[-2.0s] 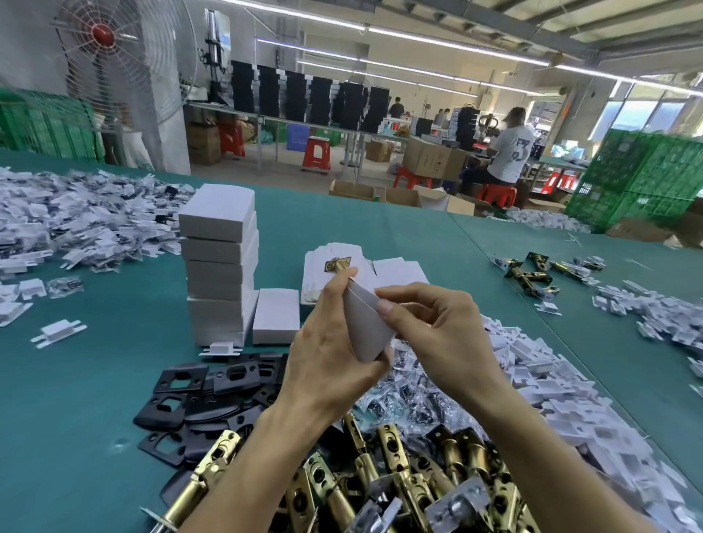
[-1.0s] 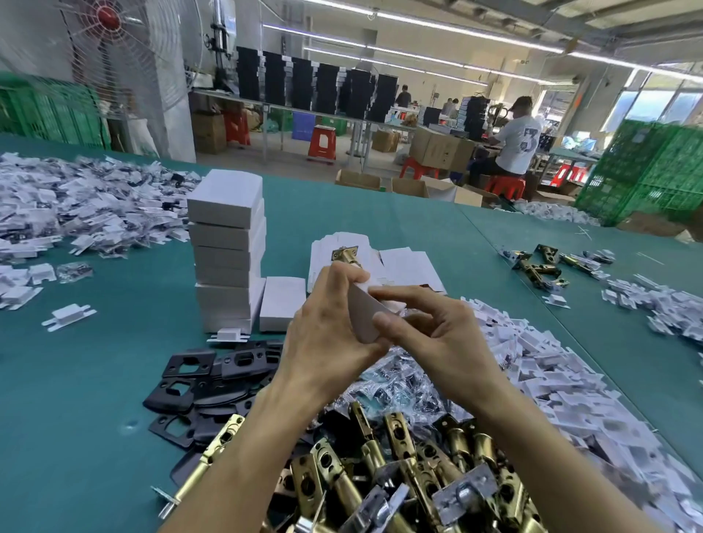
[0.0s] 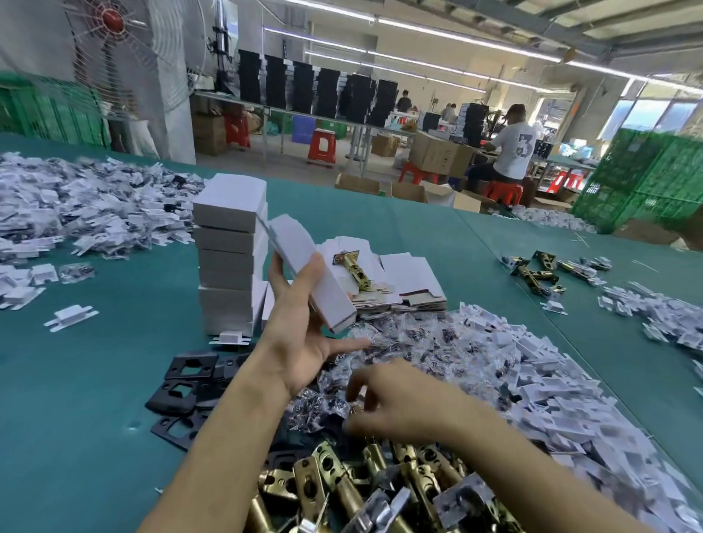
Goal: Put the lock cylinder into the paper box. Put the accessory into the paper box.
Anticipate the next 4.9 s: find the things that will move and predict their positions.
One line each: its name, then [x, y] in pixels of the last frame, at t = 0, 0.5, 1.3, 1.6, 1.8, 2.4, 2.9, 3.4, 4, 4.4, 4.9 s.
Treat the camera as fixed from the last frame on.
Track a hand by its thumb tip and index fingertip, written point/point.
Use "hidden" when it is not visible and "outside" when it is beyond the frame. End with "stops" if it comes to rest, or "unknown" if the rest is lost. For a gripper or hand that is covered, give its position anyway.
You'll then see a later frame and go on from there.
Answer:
white paper box: [313, 273] [322, 281] [375, 333] [373, 328] [371, 324] [335, 275] [362, 293] [371, 296] [373, 301] [371, 303] [360, 289]
brass lock cylinder: [373, 453] [383, 380] [402, 259] [388, 270] hidden hidden hidden hidden hidden hidden [357, 298]
white plastic accessory: hidden hidden hidden hidden hidden hidden hidden hidden hidden [477, 280] [404, 256]
left hand: [325, 260]/[304, 241] [360, 292]/[336, 261] [380, 364]/[386, 334] [392, 351]/[390, 322] [392, 346]/[388, 318] [383, 332]/[366, 286] [391, 337]/[377, 319] [387, 337]/[374, 325] [381, 339]/[371, 324] [374, 342]/[364, 331] [385, 320]/[376, 305]
right hand: [340, 424]/[347, 399] [375, 359]/[376, 340] [402, 256]/[399, 216] [379, 265]/[376, 241] [369, 271]/[367, 265] [524, 359]/[498, 340] [508, 382]/[510, 342] [508, 389]/[510, 346] [513, 370]/[511, 378] [470, 289]/[486, 262] [410, 249]/[419, 244]

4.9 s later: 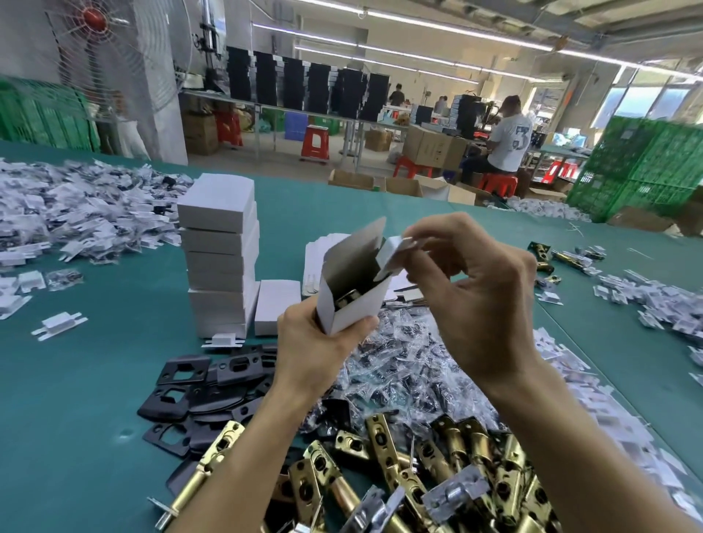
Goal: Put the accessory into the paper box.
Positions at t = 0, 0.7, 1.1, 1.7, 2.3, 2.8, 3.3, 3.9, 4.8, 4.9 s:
white paper box: [351, 288] [360, 298] [361, 300] [311, 264] [297, 258] [311, 269] [346, 284] [363, 299] [341, 284] [332, 283]
black strike plate: hidden hidden hidden [313, 351] [302, 356] [368, 306] [395, 276] [377, 267] hidden hidden
left hand: [377, 318]/[368, 304] [364, 322]/[355, 313] [364, 325]/[357, 312] [324, 300]/[305, 290] [317, 297]/[295, 290] [325, 308]/[308, 301] [357, 327]/[341, 314] [373, 348]/[360, 328] [358, 329]/[340, 313] [351, 324]/[334, 309]
right hand: [399, 246]/[408, 241] [395, 254]/[402, 259] [405, 264]/[396, 255] [376, 328]/[373, 333] [323, 358]/[317, 349] [376, 303]/[387, 293] [402, 253]/[403, 249] [387, 256]/[384, 252] [417, 241]/[405, 236] [430, 271]/[419, 263]

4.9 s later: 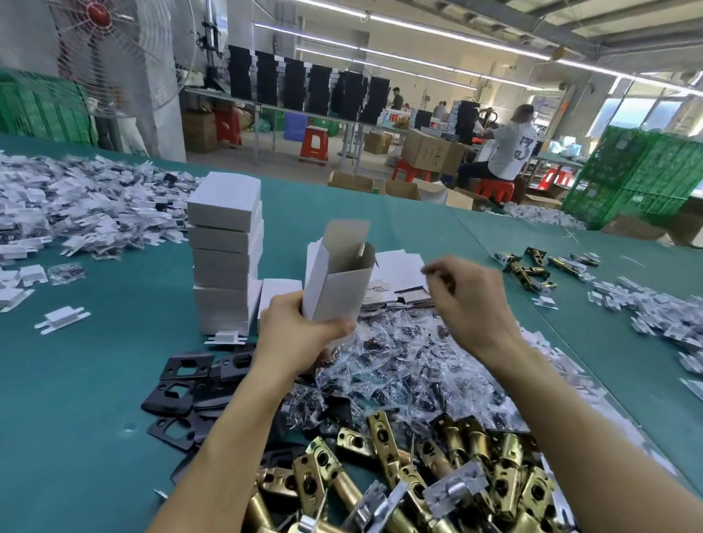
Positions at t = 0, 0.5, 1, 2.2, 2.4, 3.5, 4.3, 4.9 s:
white paper box: [337, 282] [349, 291] [346, 294] [359, 316] [360, 316] [388, 365] stops
left hand: [355, 323]/[338, 308] [363, 335]/[350, 314] [359, 336]/[347, 316] [375, 353]/[368, 324] [376, 353]/[369, 325] [385, 350]/[390, 334] [395, 336]/[368, 329] [392, 355]/[383, 337]
right hand: [433, 273]/[422, 265] [435, 296]/[421, 296] [399, 394]/[402, 359] [374, 285]/[361, 287] [377, 290]/[366, 319] [405, 354]/[393, 331] [408, 343]/[408, 327] [412, 354]/[401, 331]

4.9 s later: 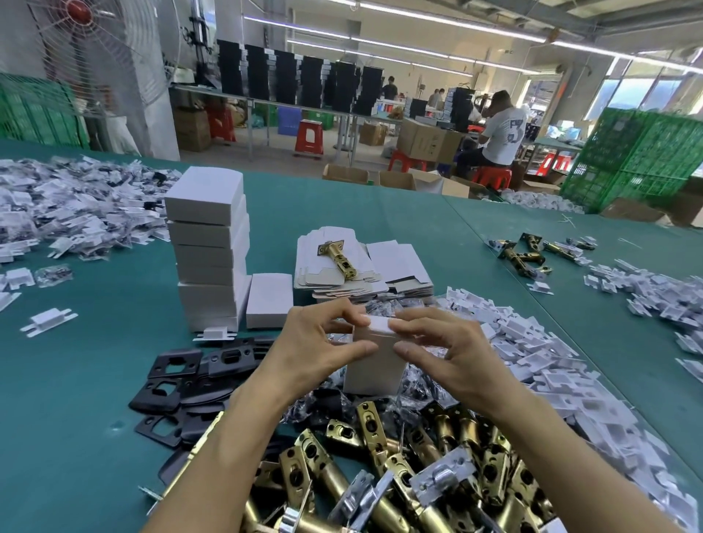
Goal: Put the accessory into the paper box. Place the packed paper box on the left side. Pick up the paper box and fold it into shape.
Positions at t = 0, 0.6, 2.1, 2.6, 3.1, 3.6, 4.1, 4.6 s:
white paper box: [376, 357] [372, 306] [264, 285] stops
brass lock cylinder: [338, 259] [338, 259] [332, 246] [371, 248] [380, 249] [342, 231] [339, 259] [339, 259]
white paper box: hidden hidden hidden [328, 242] [333, 241] [338, 221] [359, 226] [368, 304]
left hand: [378, 344]/[368, 327] [356, 294]/[342, 279] [275, 309]/[259, 316] [351, 276]/[340, 265] [312, 268]/[322, 270] [306, 229]/[307, 244] [292, 235]/[299, 241] [394, 332]/[344, 244]
right hand: [398, 343]/[387, 320] [408, 293]/[406, 278] [334, 275]/[324, 259] [389, 272]/[375, 260] [395, 270]/[382, 260] [366, 257]/[347, 241] [378, 262]/[368, 260] [393, 266]/[391, 269]

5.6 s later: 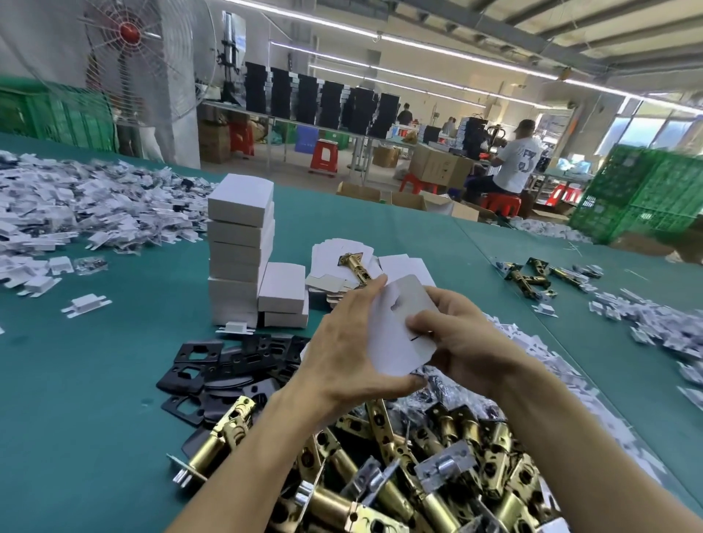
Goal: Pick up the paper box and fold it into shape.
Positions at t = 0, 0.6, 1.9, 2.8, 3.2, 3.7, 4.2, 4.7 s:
white paper box: [398, 327] [384, 312] [372, 324] [362, 337] [365, 338] [364, 339] [368, 342] [372, 340]
left hand: [429, 383]/[387, 276] [408, 346]/[381, 297] [394, 357]/[375, 271] [394, 347]/[374, 302] [401, 348]/[373, 301] [404, 342]/[368, 303] [397, 349]/[377, 304] [411, 353]/[381, 305]
right hand: [405, 324]/[387, 305] [415, 323]/[412, 311] [388, 315]/[385, 300] [391, 334]/[371, 303] [393, 325]/[384, 311] [390, 335]/[385, 320] [395, 336]/[391, 325] [378, 336]/[379, 309]

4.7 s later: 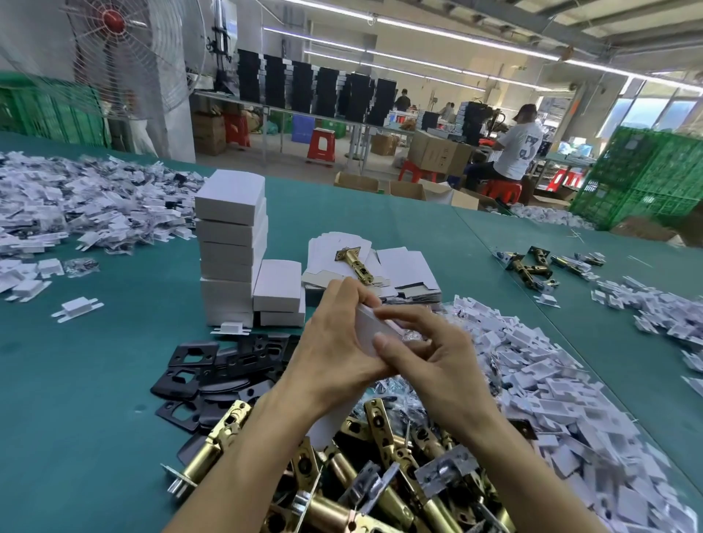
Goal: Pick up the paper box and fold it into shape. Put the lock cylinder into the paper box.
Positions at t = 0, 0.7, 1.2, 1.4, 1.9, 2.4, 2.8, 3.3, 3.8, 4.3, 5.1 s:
white paper box: [368, 343] [365, 377] [370, 353] [366, 355] [386, 324] [349, 319] [316, 291] [334, 284] [348, 317] [360, 329] [335, 295]
brass lock cylinder: [382, 431] [382, 431] [382, 431] [382, 431] [382, 431] [382, 431] [379, 421] [391, 397] [447, 284] [395, 265] hidden
left hand: [409, 355]/[377, 306] [387, 327]/[387, 309] [387, 317]/[380, 287] [385, 312]/[378, 289] [364, 293]/[351, 288] [344, 278]/[377, 298] [372, 305]/[318, 258] [368, 302]/[334, 263] [378, 342]/[367, 286] [392, 375]/[385, 300] [348, 310]/[342, 278]
right hand: [375, 338]/[375, 311] [407, 334]/[394, 312] [411, 324]/[407, 291] [409, 325]/[403, 296] [422, 308]/[427, 275] [369, 367]/[362, 320] [358, 429]/[371, 393] [372, 379]/[377, 348] [459, 275]/[476, 242] [384, 249]/[400, 211] [429, 258]/[420, 279]

